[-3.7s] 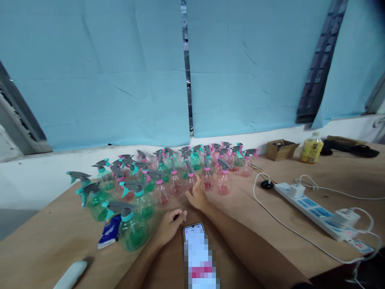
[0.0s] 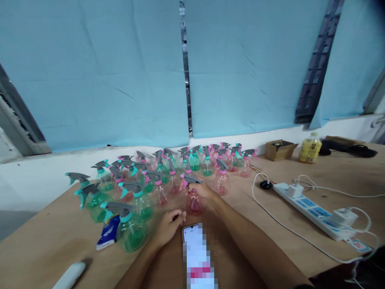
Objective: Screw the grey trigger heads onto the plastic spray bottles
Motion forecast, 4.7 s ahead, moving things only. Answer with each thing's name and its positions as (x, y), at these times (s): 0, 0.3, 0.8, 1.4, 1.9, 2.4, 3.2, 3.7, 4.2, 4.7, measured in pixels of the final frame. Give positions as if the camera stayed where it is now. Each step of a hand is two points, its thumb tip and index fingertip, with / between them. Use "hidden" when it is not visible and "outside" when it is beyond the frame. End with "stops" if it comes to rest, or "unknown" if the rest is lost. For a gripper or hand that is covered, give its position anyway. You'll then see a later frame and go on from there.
pink spray bottle: (194, 198) (194, 198) (194, 198) (194, 198) (194, 198) (207, 185) (205, 179) (206, 176) stops
pink spray bottle: (223, 182) (223, 182) (223, 182) (223, 182) (223, 182) (223, 182) (223, 182) (223, 182) (222, 183) (200, 193)
right hand: (190, 188)/(185, 188) (189, 189)/(184, 189) (190, 189)/(182, 187) (189, 189)/(184, 187) (188, 188)/(184, 186) (202, 175)/(208, 165) (203, 177)/(208, 166) (203, 170)/(214, 157) (217, 166)/(220, 162) (192, 178)/(192, 179)

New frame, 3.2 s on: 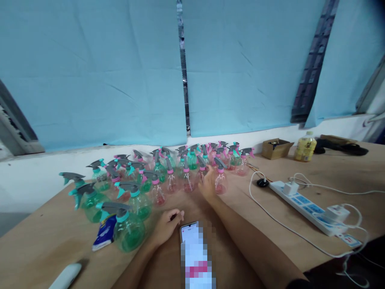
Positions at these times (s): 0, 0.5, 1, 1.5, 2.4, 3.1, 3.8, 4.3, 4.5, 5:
pink spray bottle: (220, 181) (220, 181) (220, 181) (198, 192) (191, 197) (191, 197) (192, 197) (192, 197) (191, 197) (219, 187)
right hand: (201, 176)/(205, 166) (201, 169)/(211, 156) (215, 165)/(218, 161) (190, 177)/(190, 178) (184, 186)/(180, 182) (186, 187)/(181, 186) (186, 187)/(184, 188) (185, 187)/(182, 187) (184, 186)/(181, 185) (216, 181)/(216, 172)

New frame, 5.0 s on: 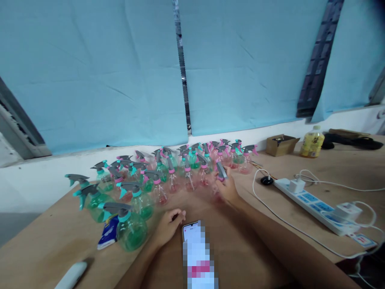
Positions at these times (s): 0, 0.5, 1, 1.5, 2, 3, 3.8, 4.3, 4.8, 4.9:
pink spray bottle: (221, 185) (227, 178) (224, 178) stops
green spray bottle: (131, 230) (131, 230) (131, 230) (131, 230) (155, 217) (195, 196) (197, 198) stops
right hand: (217, 179)/(217, 170) (224, 175)/(229, 168) (223, 178)/(229, 169) (210, 198)/(206, 191) (210, 198)/(204, 192) (184, 183)/(180, 178) (188, 186)/(182, 181) (189, 186)/(184, 182) stops

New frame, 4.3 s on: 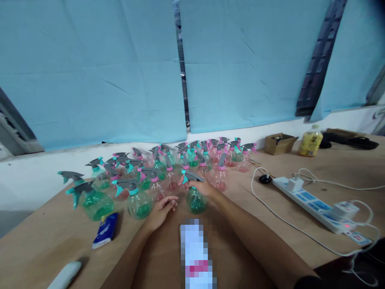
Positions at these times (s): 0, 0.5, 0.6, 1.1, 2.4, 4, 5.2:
green spray bottle: (195, 196) (195, 196) (195, 196) (194, 197) (129, 218) (128, 229) (128, 229)
green spray bottle: (138, 201) (138, 201) (138, 201) (138, 201) hidden (131, 197) (190, 193)
right hand: (187, 184)/(182, 180) (188, 184)/(183, 182) (188, 184)/(183, 181) (187, 184)/(182, 183) (120, 202)/(122, 195) (142, 183)/(133, 174) (185, 178)/(179, 172)

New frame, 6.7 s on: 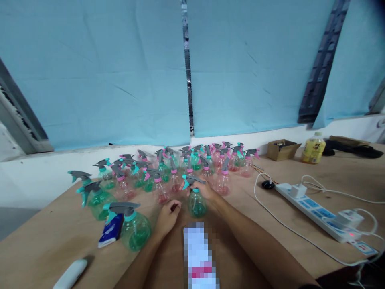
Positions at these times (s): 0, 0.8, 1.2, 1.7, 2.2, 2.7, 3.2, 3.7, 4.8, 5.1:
green spray bottle: (197, 200) (197, 201) (193, 197) (163, 191) (148, 201) (148, 205) stops
pink spray bottle: (161, 189) (161, 189) (161, 189) hidden hidden hidden (161, 189) (165, 183) (191, 196) (194, 198)
right hand: (192, 186)/(185, 187) (190, 185)/(184, 187) (192, 181)/(189, 179) (170, 172)/(166, 171) (143, 182)/(142, 182) (150, 180)/(148, 181) (161, 175)/(157, 171) (172, 170)/(168, 164) (187, 183)/(184, 177) (189, 188)/(183, 183)

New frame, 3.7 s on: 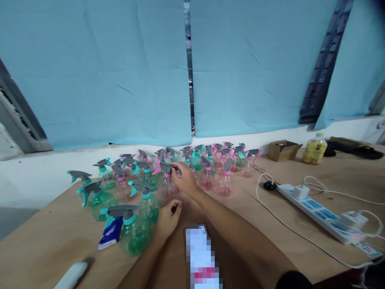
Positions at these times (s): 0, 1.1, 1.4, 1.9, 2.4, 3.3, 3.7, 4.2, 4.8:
pink spray bottle: (167, 184) (193, 196) (197, 199) (197, 199) (198, 199) (197, 199) (197, 199) (194, 195) (187, 193)
left hand: (180, 205)/(183, 205) (181, 207)/(184, 206) (181, 206)/(184, 206) (182, 207)/(185, 208) (183, 208)/(186, 210) (184, 211)/(188, 213) stops
right hand: (174, 170)/(170, 164) (189, 183)/(186, 178) (191, 188)/(185, 183) (191, 187)/(188, 188) (192, 187)/(188, 187) (192, 187)/(190, 188) (192, 187)/(190, 187) (191, 184)/(188, 183) (189, 190)/(187, 182)

